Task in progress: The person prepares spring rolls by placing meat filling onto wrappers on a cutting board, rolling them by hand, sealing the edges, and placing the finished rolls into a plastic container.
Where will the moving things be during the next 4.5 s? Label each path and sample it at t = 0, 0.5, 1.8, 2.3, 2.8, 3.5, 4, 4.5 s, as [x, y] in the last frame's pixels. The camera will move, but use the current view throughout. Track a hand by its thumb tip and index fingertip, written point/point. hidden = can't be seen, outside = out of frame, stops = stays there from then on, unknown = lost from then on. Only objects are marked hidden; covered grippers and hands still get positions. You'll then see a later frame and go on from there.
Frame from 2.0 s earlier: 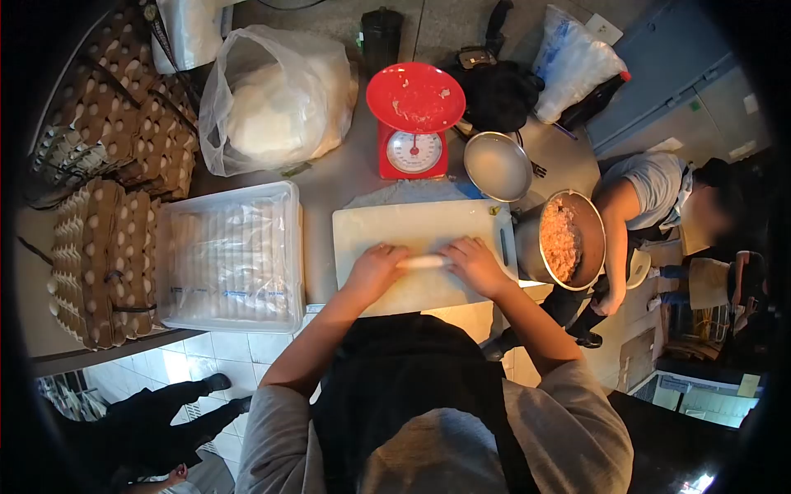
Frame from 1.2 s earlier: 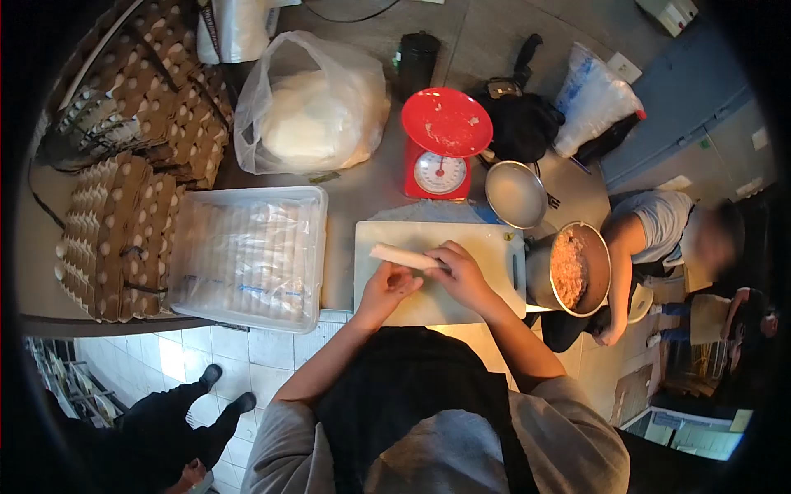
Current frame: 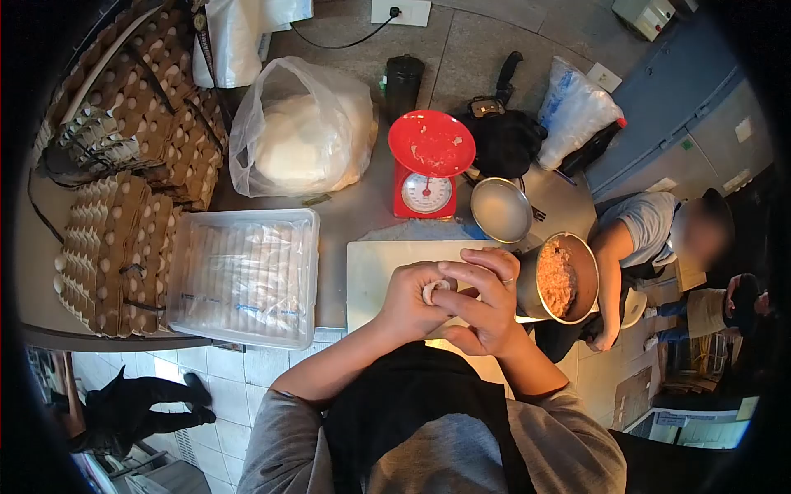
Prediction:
long pale spring roll: [434, 293] [443, 292] [415, 250] [456, 283] [443, 278] [444, 287] [455, 294] [442, 286]
left hand: [462, 301]/[446, 296] [471, 307]/[451, 303] [440, 203]/[424, 221] [434, 304]/[435, 294] [461, 286]/[449, 285] [467, 296]/[454, 293] [477, 306]/[453, 306] [476, 313]/[460, 309]
right hand: [438, 335]/[438, 295] [461, 329]/[448, 284] [419, 276]/[421, 236] [494, 277]/[476, 265] [438, 320]/[444, 288] [456, 313]/[450, 287] [489, 297]/[462, 290] [475, 314]/[457, 297]

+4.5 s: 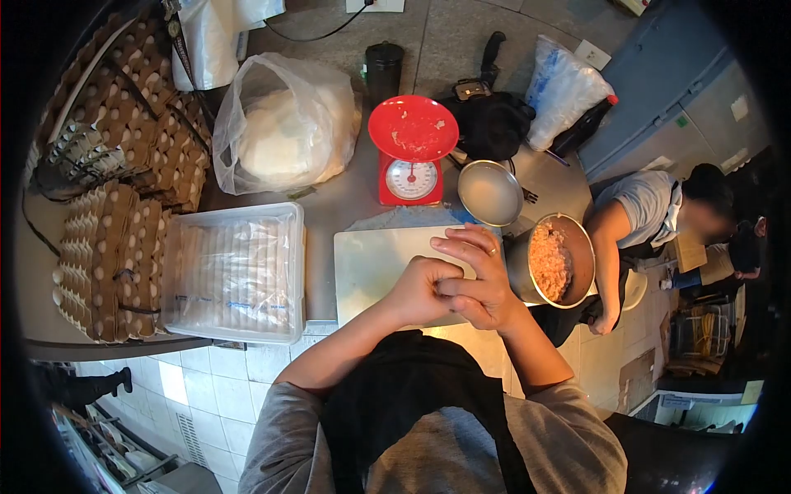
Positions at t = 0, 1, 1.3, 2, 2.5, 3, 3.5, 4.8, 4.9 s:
long pale spring roll: [425, 273] [403, 260] [411, 283] [395, 280] [259, 281] [190, 280] [179, 275] stops
left hand: [461, 300]/[444, 296] [391, 219]/[380, 215] [353, 281]/[346, 271] [350, 298]/[338, 280] [192, 333]/[187, 327] [177, 350]/[169, 341] [178, 311]/[178, 292] [229, 323]/[226, 319] [235, 321]/[232, 317]
right hand: [456, 301]/[439, 284] [427, 297]/[423, 262] [442, 292]/[435, 274] [415, 293]/[397, 274] [250, 285]/[245, 269] [178, 266]/[181, 260] [175, 263]/[182, 252] [297, 125]/[311, 112] [286, 124]/[296, 112]

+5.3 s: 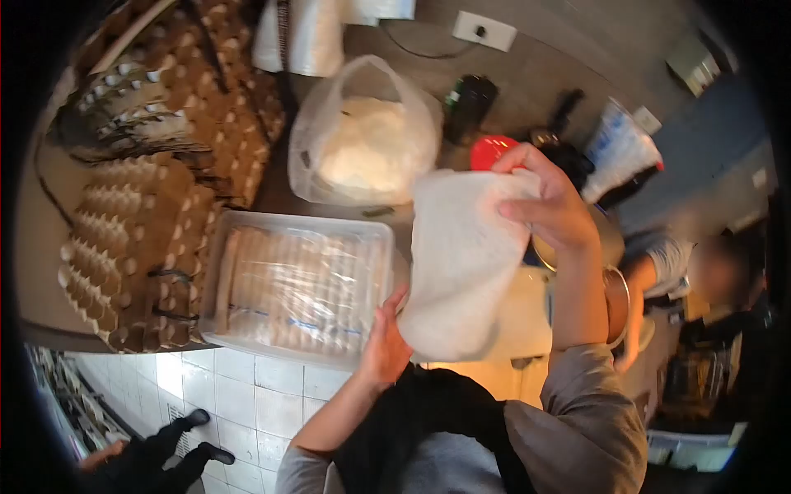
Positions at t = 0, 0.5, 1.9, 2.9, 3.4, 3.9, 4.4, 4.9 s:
thin white spring roll wrapper: [463, 262] [483, 323] [484, 312] stops
portion of minced meat filling: hidden hidden [586, 322] [595, 317] [601, 266] [573, 190] [511, 174] [515, 173]
left hand: [386, 313]/[413, 290] [457, 303]/[446, 282] [586, 308]/[577, 288] [474, 302]/[466, 281] [458, 306]/[451, 285] [453, 307]/[444, 282] [452, 303]/[439, 282] [447, 303]/[433, 282]
right hand: [501, 210]/[502, 171] [524, 327]/[536, 305] [587, 323]/[582, 319] [584, 325]/[583, 306] [590, 266]/[589, 250] [585, 204]/[571, 176] [520, 181]/[519, 151] [529, 160]/[532, 158]

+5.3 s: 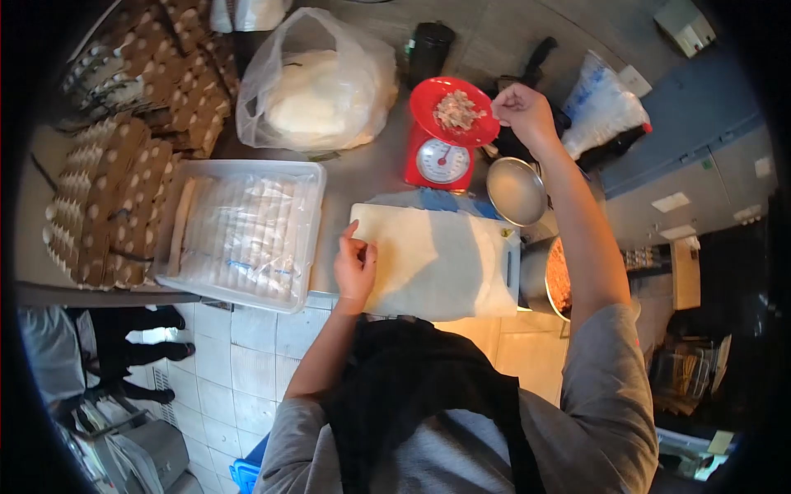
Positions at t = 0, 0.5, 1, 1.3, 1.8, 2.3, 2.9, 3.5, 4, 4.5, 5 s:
portion of minced meat filling: [456, 110] [452, 107] [446, 251] [440, 264] [440, 264] [440, 264] [440, 262] [443, 266] [451, 257] [444, 260] [451, 260]
left hand: [373, 244]/[357, 225] [371, 248]/[357, 226] [372, 250]/[357, 226] [376, 252]/[365, 229] [410, 255]/[398, 228] [400, 265]/[388, 238] [436, 284]/[447, 248] [436, 273]/[434, 271] [443, 274]/[451, 253] [435, 276]/[439, 265] [439, 281]/[448, 259]
right hand: [493, 107]/[494, 103] [441, 110]/[440, 99] [448, 272]/[435, 251] [560, 260]/[560, 250] [545, 311]/[555, 296] [545, 313]/[561, 304] [451, 275]/[449, 267] [462, 278]/[461, 271] [456, 272]/[455, 250] [459, 271]/[456, 262] [453, 276]/[460, 253]

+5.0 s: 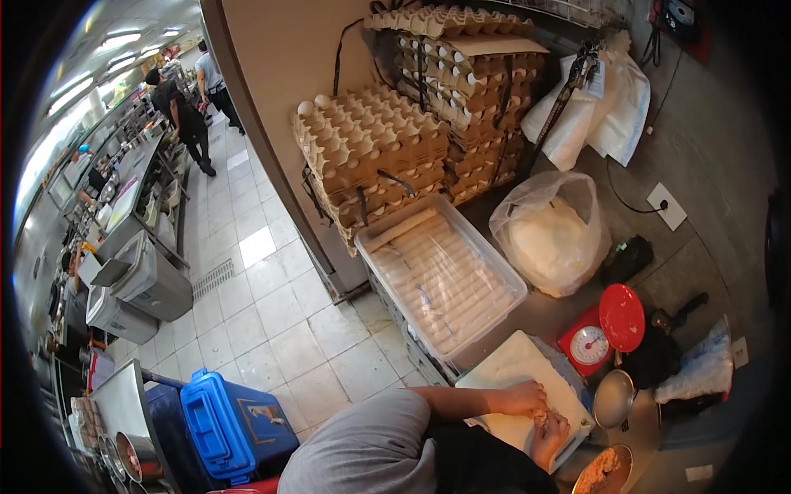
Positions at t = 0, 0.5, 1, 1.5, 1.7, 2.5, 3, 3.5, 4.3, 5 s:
portion of minced meat filling: [540, 414] [536, 410] [535, 409] [527, 395] [526, 392] [538, 410] [535, 407] [536, 408] [539, 411] [536, 402]
left hand: [523, 420]/[541, 411] [524, 399]/[536, 391] [516, 398]/[532, 387] [514, 392]/[528, 385] [514, 385]/[525, 379] [528, 413]/[541, 404] [540, 432]/[556, 423] [540, 440]/[557, 431] [527, 403]/[539, 395] [522, 403]/[537, 398]
right hand: [533, 424]/[550, 413] [538, 433]/[554, 420] [547, 432]/[554, 426] [534, 410]/[538, 404] [531, 403]/[534, 399] [541, 422]/[548, 417] [544, 437]/[562, 425] [554, 444]/[581, 431] [546, 420]/[552, 416] [536, 408]/[548, 399]

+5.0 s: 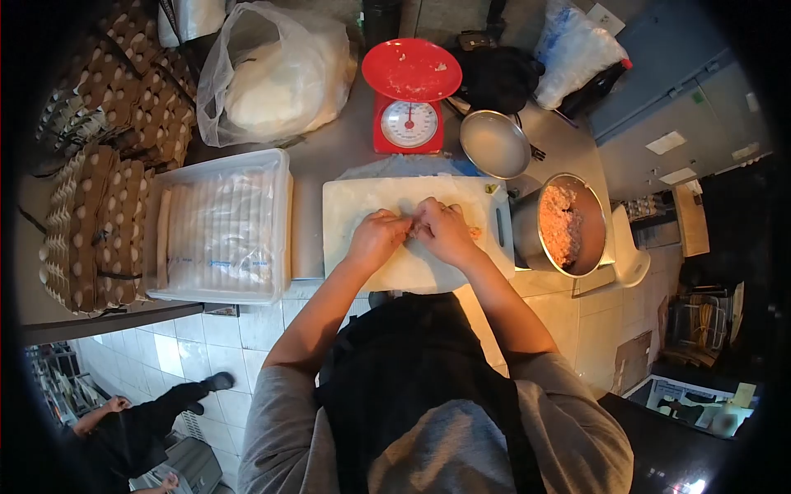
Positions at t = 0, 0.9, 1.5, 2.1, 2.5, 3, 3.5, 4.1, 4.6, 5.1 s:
thin white spring roll wrapper: [417, 241] [417, 241] [417, 241] [417, 241] [419, 242] [416, 215] [422, 220] [414, 224] [426, 217] [427, 209]
portion of minced meat filling: [413, 225] [431, 231] [437, 232] [429, 231] [428, 231] hidden hidden hidden hidden hidden
left hand: [402, 239]/[410, 220] [450, 244]/[454, 228] [437, 242]/[442, 227] [385, 244]/[390, 221] [368, 252]/[366, 218] [421, 257]/[434, 236] [426, 246]/[433, 228] [401, 246]/[404, 229] [397, 225]/[399, 213] [396, 208]/[399, 199]
right hand: [419, 229]/[420, 211] [462, 243]/[463, 223] [479, 243]/[478, 225] [478, 246]/[480, 223] [468, 294]/[462, 275] [464, 209]/[465, 201] [453, 239]/[444, 228] [420, 244]/[413, 228] [404, 254]/[394, 236] [386, 253]/[379, 235]

